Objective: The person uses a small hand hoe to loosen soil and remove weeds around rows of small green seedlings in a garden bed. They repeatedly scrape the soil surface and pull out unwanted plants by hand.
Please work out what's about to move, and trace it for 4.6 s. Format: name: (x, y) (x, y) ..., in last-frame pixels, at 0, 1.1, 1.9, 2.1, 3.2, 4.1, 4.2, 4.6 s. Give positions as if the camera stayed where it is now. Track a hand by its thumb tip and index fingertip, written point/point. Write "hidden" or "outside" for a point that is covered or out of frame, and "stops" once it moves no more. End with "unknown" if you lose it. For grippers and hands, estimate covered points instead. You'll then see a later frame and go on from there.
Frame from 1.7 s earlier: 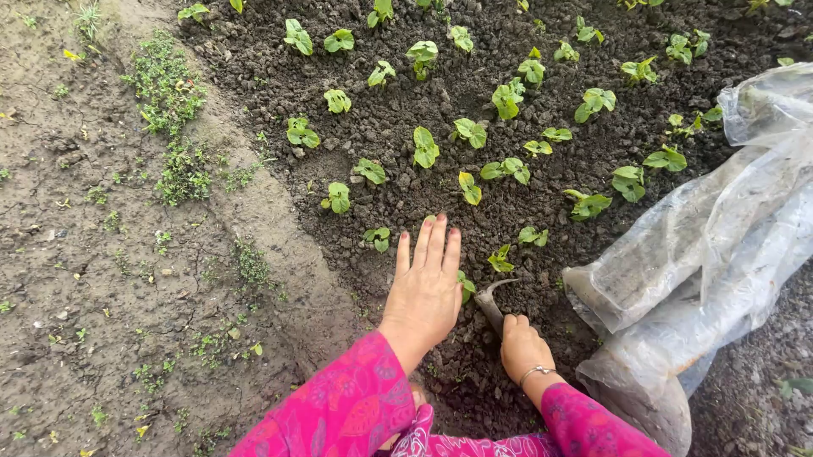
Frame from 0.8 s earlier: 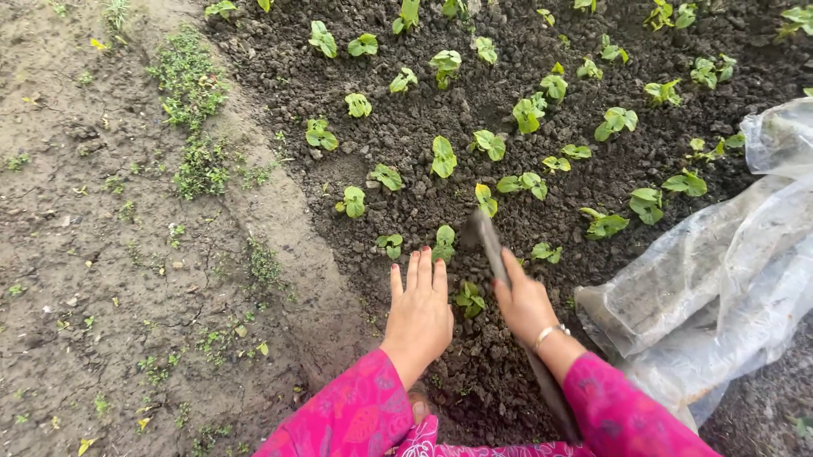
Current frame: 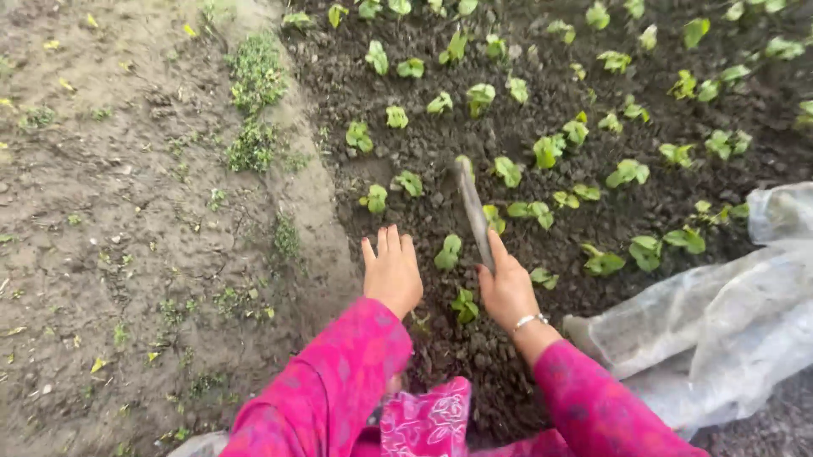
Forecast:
small hand hoe with wooden handle: (486, 249) (442, 316) (412, 269) (426, 262) (461, 213) (472, 255) (474, 263) (490, 278)
left hand: (406, 272)/(404, 239) (383, 298)/(376, 267) (380, 287)/(374, 257) (385, 283)/(384, 252) (414, 282)/(421, 247) (419, 282)/(426, 248) (422, 285)/(428, 250) (429, 287)/(439, 255)
right hand: (482, 269)/(489, 232) (449, 344)/(444, 307) (423, 294)/(418, 262) (435, 285)/(432, 252) (459, 236)/(468, 208) (463, 270)/(476, 242) (471, 279)/(480, 249) (488, 294)/(498, 265)

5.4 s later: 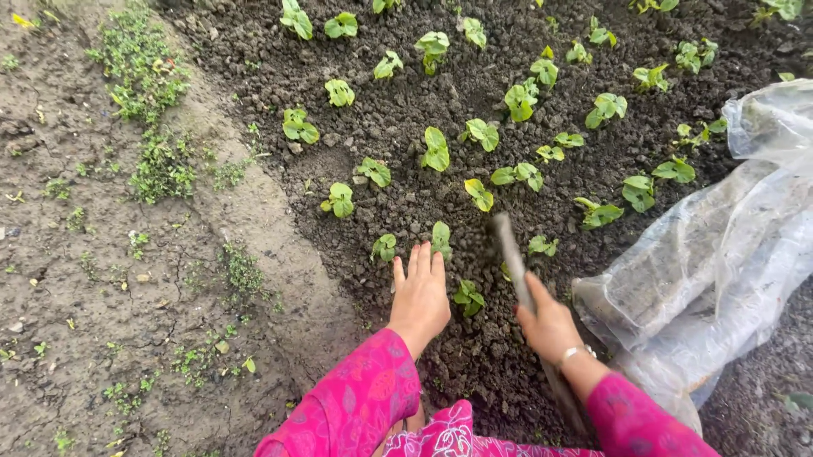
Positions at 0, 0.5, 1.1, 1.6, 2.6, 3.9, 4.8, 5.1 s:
small hand hoe with wooden handle: (526, 300) (533, 282) (529, 223) (517, 209) (477, 191) (410, 189) (376, 197) (401, 163)
left hand: (435, 296)/(437, 257) (440, 296)/(444, 255) (440, 297)/(444, 254) (441, 294)/(442, 253) (434, 285)/(434, 242) (424, 278)/(416, 238) (406, 279)/(397, 244) (410, 280)/(402, 246)
right hand: (526, 307)/(532, 273) (524, 288)/(533, 260) (523, 237)/(539, 205) (513, 222)/(528, 191) (476, 208)/(482, 183) (413, 212)/(418, 185) (371, 221)/(377, 197) (401, 180)/(408, 160)

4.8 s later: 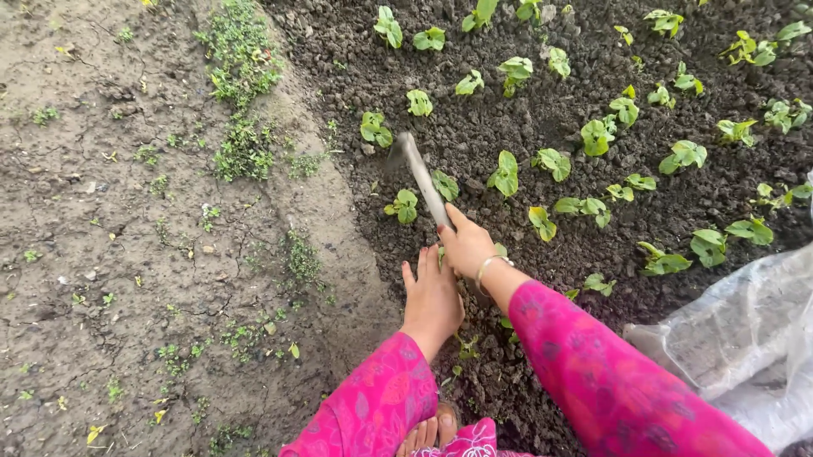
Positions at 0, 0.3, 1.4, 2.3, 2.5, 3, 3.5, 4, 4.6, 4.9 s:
small hand hoe with wooden handle: (437, 207) (465, 177) (561, 192) (613, 310) (619, 343) (646, 383) (672, 304) (673, 303) (660, 287) (687, 232)
left hand: (452, 292)/(447, 256) (455, 294)/(451, 259) (481, 298)/(481, 259) (497, 307)/(501, 270) (499, 311)/(506, 271) (506, 314)/(516, 276) (514, 316)/(526, 279) (521, 317)/(533, 279) (524, 318)/(533, 281) (518, 320)/(527, 283)
right hand: (430, 230)/(437, 207) (464, 194)/(471, 176) (564, 212)/(570, 195) (617, 337)/(625, 309) (624, 369)/(624, 335) (663, 429)/(659, 387) (679, 336)/(684, 307) (678, 334)/(684, 306) (646, 304)/(657, 287) (669, 242)/(684, 232)

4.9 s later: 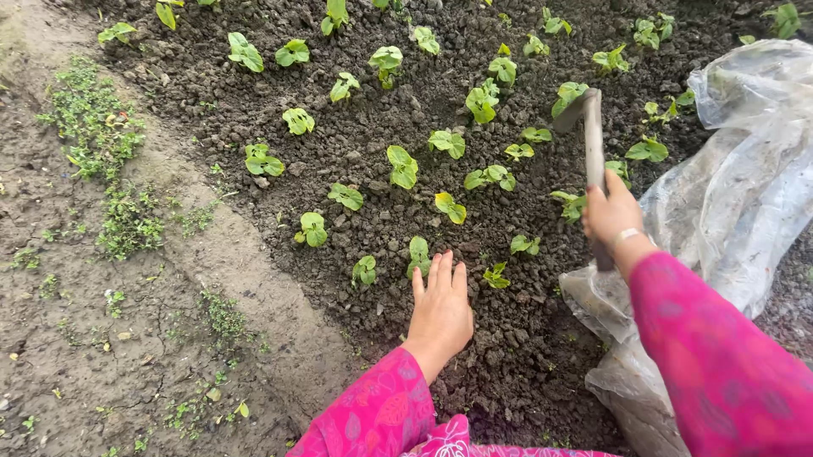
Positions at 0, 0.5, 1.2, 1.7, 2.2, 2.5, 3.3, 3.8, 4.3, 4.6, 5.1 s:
small hand hoe with wooden handle: (596, 173) (572, 137) (522, 199) (515, 199) (544, 142) (527, 143) (463, 177) (422, 161) (413, 154) (406, 121) (402, 133)
left hand: (461, 305)/(461, 267) (460, 304)/(458, 263) (459, 302)/(461, 262) (449, 295)/(448, 254) (459, 224)/(452, 186) (445, 213)/(440, 177) (413, 174)/(410, 143) (380, 173)/(379, 142) (376, 180)/(375, 150) stops
right hand: (582, 187)/(594, 172) (566, 152)/(573, 140) (529, 213)/(535, 198) (520, 227)/(528, 204) (548, 181)/(557, 154) (525, 177)/(538, 136) (445, 197)/(461, 170) (417, 194)/(429, 160) (417, 198)/(426, 162) (408, 152)/(412, 118) (407, 159)/(414, 127)

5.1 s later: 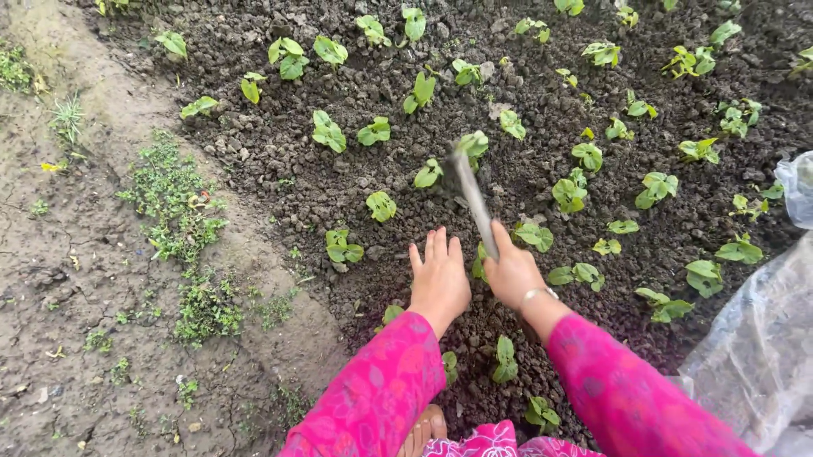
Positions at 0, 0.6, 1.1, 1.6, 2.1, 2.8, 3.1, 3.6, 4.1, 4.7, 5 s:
small hand hoe with wooden handle: (485, 228) (476, 244) (443, 211) (400, 198) (368, 219) (376, 264) (379, 276) (431, 276) (501, 266) (524, 266) (550, 266)
left hand: (453, 278)/(454, 242) (441, 285)/(440, 249) (436, 287)/(429, 253) (430, 289)/(422, 249) (428, 293)/(430, 258) (431, 303)/(435, 279) (438, 313)/(439, 291) (454, 327)/(454, 304) (440, 300)/(442, 278) (459, 289)/(470, 266) (451, 277)/(451, 272)
right hand: (492, 258)/(497, 222) (483, 282)/(487, 240) (449, 247)/(455, 206) (410, 240)/(410, 196) (381, 252)/(378, 213) (400, 288)/(382, 254) (416, 289)/(389, 266) (475, 280)/(442, 266) (529, 304)/(511, 261) (533, 311)/(536, 270) (555, 316)/(565, 272)

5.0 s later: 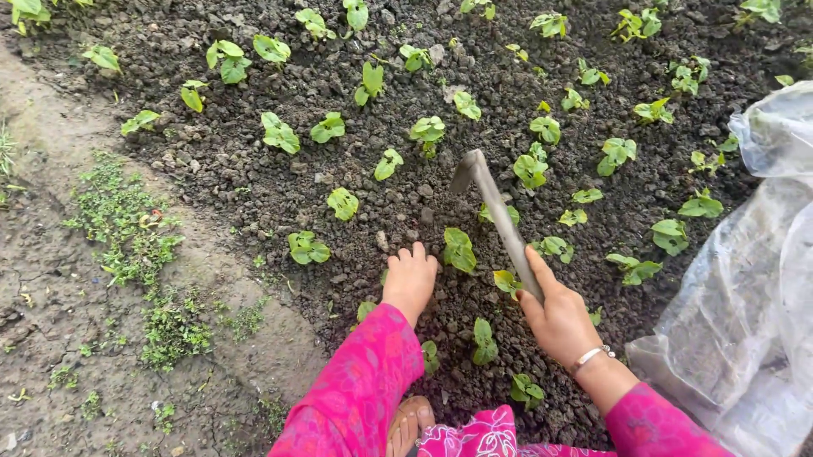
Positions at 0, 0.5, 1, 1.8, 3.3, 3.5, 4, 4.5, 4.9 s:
small hand hoe with wooden handle: (514, 246) (483, 243) (469, 276) (444, 251) (507, 245) (503, 222) (523, 209) (534, 197) (544, 200)
left hand: (424, 269)/(424, 264) (400, 239)/(402, 233) (399, 258)/(392, 239) (390, 259)/(388, 252) (445, 259)/(440, 237) (448, 256)/(443, 233) (454, 254)/(452, 231) (467, 250)/(468, 229) (473, 250)/(475, 229)
right hand: (524, 295)/(530, 250) (498, 293)/(501, 249) (488, 315)/(483, 274) (461, 287)/(454, 248) (509, 288)/(522, 248) (502, 254)/(514, 216) (509, 235)/(522, 198) (520, 221)/(533, 186) (538, 224)/(547, 191)

